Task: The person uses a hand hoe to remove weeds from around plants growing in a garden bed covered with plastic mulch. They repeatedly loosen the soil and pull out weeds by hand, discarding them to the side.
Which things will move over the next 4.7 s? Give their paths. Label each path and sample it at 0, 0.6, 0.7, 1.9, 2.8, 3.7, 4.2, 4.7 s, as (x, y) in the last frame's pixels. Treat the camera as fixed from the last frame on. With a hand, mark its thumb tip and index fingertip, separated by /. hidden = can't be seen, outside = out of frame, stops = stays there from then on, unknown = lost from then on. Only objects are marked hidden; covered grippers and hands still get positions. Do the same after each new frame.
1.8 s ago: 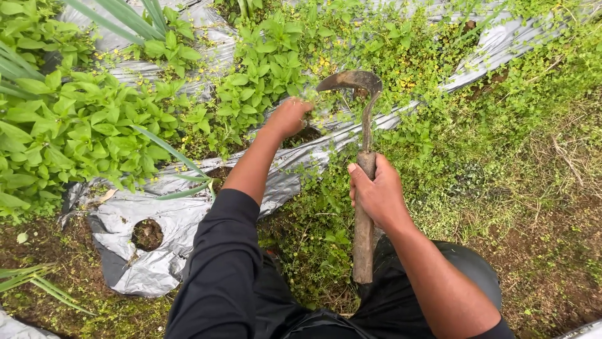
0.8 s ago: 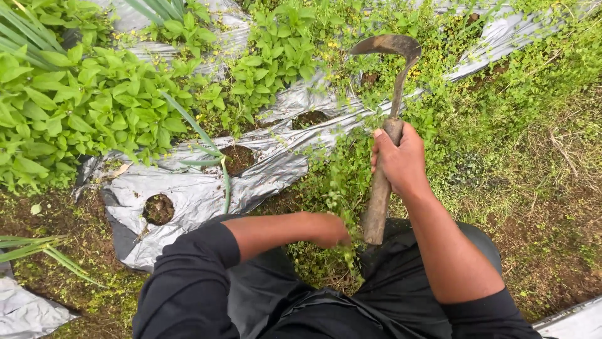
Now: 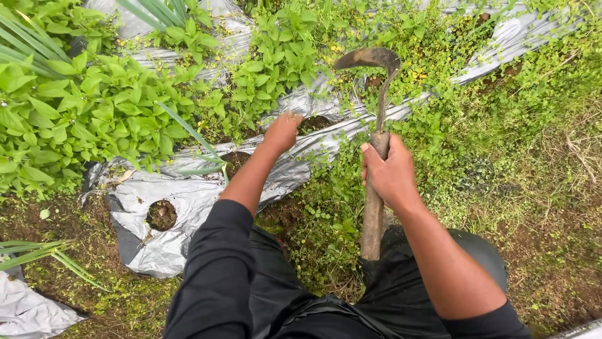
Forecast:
curved hand hoe with wooden handle: (380, 138) (375, 137) (375, 137) (373, 140) (370, 139) (371, 141) (363, 143) (353, 146)
left hand: (296, 133)/(297, 124) (303, 124)/(301, 129) (304, 119)/(303, 127) (304, 122)/(303, 124) (304, 132)/(301, 136) (300, 127)/(298, 125) (292, 146)/(296, 148) (305, 154)/(305, 157)
right hand: (368, 147)/(370, 146) (364, 146)/(365, 144) (364, 146)/(365, 144) (361, 148)/(363, 146) (360, 149)/(363, 150) (360, 150)/(360, 149) (354, 152)/(357, 154) (342, 157)/(344, 158)

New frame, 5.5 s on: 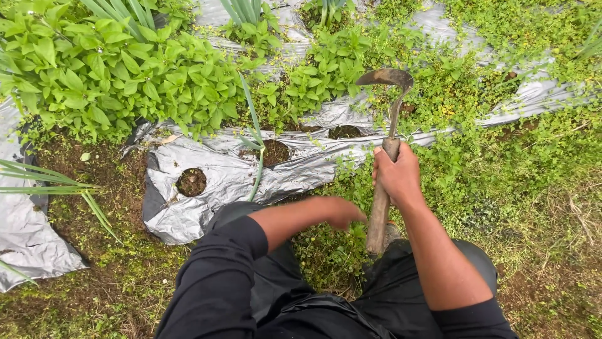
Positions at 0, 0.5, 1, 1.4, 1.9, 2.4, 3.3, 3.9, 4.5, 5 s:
curved hand hoe with wooden handle: (391, 144) (384, 145) (379, 145) (381, 147) (387, 149) (395, 148) (375, 150) (363, 149) (352, 146) (347, 145)
left hand: (343, 226)/(366, 224) (307, 139)/(314, 137) (300, 133)/(302, 136) (307, 135)/(304, 136) (320, 154)/(326, 152) (341, 170)/(345, 165) (296, 130)/(292, 124) (312, 129)/(317, 120) (295, 127)/(295, 113) (287, 132)/(291, 119)
right hand: (379, 151)/(382, 152) (372, 151)/(374, 153) (369, 153)/(371, 152) (371, 155)/(374, 154) (378, 155)/(378, 153) (382, 155)/(384, 155) (365, 159)/(366, 158) (353, 157)/(355, 158) (345, 155)/(347, 157) (337, 154)/(339, 155)

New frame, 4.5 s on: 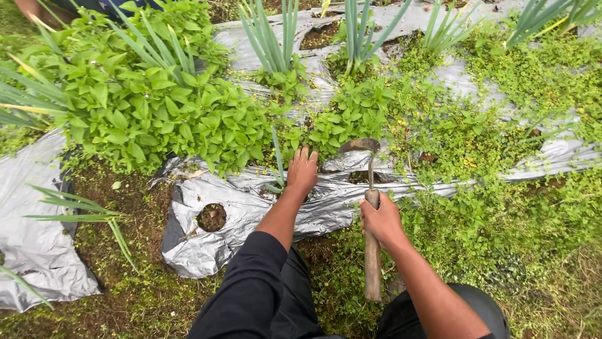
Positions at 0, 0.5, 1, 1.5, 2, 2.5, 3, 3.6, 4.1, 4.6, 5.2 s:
left hand: (314, 169)/(315, 155) (306, 174)/(311, 161) (312, 174)/(313, 161) (319, 168)/(317, 147) (322, 158)/(318, 133) (319, 161)/(318, 150) (321, 161)/(317, 146) (314, 158)/(317, 153) (309, 153)/(304, 150) (322, 157)/(314, 147) (304, 162)/(310, 158)

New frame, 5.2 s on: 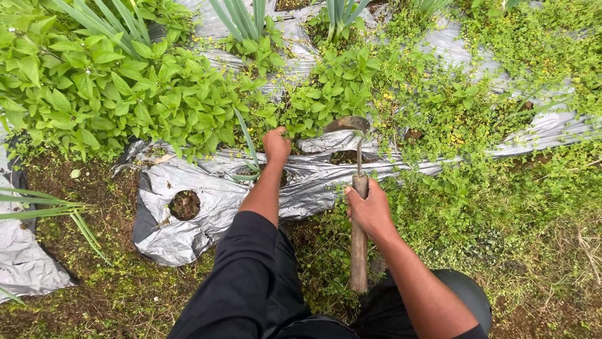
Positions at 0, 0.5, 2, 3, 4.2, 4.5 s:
curved hand hoe with wooden handle: (360, 182) (364, 188) (398, 194) (379, 184) (368, 180) (342, 172)
small tuft of weeds: (285, 124) (285, 124) (366, 259) hidden hidden hidden
left hand: (285, 141)/(291, 137) (307, 134)/(297, 117) (366, 259)/(376, 261) (313, 127)/(318, 118) (292, 125)/(298, 122) (291, 130)/(296, 129)
right hand: (350, 189)/(353, 188) (354, 197)/(356, 195) (387, 202)/(389, 199) (370, 193)/(370, 189) (359, 189)/(362, 183) (331, 180)/(337, 178)

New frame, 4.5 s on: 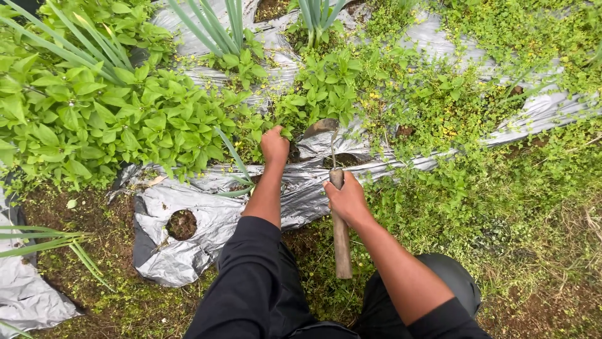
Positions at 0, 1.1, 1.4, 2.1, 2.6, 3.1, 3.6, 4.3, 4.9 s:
curved hand hoe with wooden handle: (337, 177) (325, 160) (323, 161) (328, 165) (328, 166) (326, 161) (321, 163) (316, 165) (308, 174)
left hand: (283, 139)/(288, 137) (284, 143)/(286, 139) (283, 143)/(286, 139) (266, 135)/(268, 127) (284, 137)/(267, 121) (282, 137)/(285, 131) (270, 140)/(272, 130) (269, 144)/(270, 137) (267, 146)/(269, 139)
right hand: (326, 186)/(332, 184) (316, 160)/(318, 166) (316, 161)/(316, 166) (322, 167)/(323, 171) (322, 168)/(324, 173) (320, 165)/(321, 168) (314, 168)/(316, 171) (308, 169)/(311, 174) (301, 178)/(305, 181)

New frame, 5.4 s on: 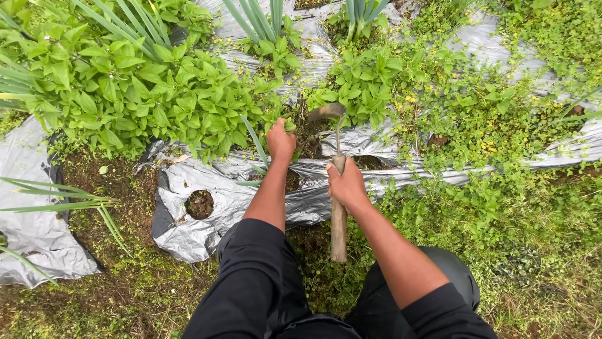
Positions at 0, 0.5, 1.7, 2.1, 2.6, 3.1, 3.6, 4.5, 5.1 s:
curved hand hoe with wooden handle: (339, 163) (354, 168) (396, 189) (419, 205) (382, 190) (349, 181) (336, 176) (331, 176) (334, 172)
broad-leaved weed sprig: (290, 124) hidden (339, 156) (386, 313) hidden hidden hidden hidden hidden
left hand: (290, 134)/(290, 128) (310, 127)/(293, 116) (336, 170)/(350, 160) (372, 318)/(385, 313) (316, 167)/(316, 160) (296, 152)/(294, 142) (302, 156)/(297, 137) (294, 149)/(295, 149) (290, 149)/(293, 151)
right hand: (330, 166)/(333, 171) (344, 173)/(347, 176) (386, 196)/(386, 194) (408, 209)/(409, 209) (374, 198)/(375, 195) (342, 188)/(345, 187) (326, 183)/(332, 184) (322, 180)/(326, 184) (327, 172)/(324, 180)

